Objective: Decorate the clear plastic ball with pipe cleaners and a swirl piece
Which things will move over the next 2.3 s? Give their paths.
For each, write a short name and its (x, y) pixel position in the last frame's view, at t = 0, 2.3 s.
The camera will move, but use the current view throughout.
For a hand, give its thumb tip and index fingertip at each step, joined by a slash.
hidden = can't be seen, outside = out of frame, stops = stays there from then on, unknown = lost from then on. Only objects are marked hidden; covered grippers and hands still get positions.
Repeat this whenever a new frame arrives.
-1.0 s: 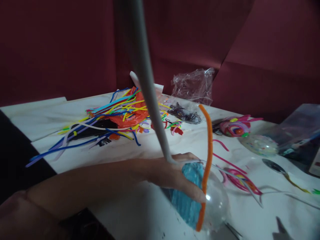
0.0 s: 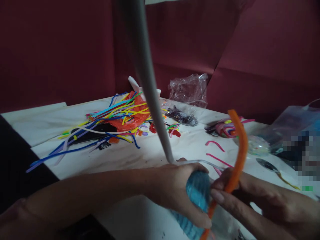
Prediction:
clear plastic ball with blue wrapping: (205, 208) (213, 215)
orange pipe cleaner: (235, 175) (221, 191)
left hand: outside/(212, 178) outside/(224, 175)

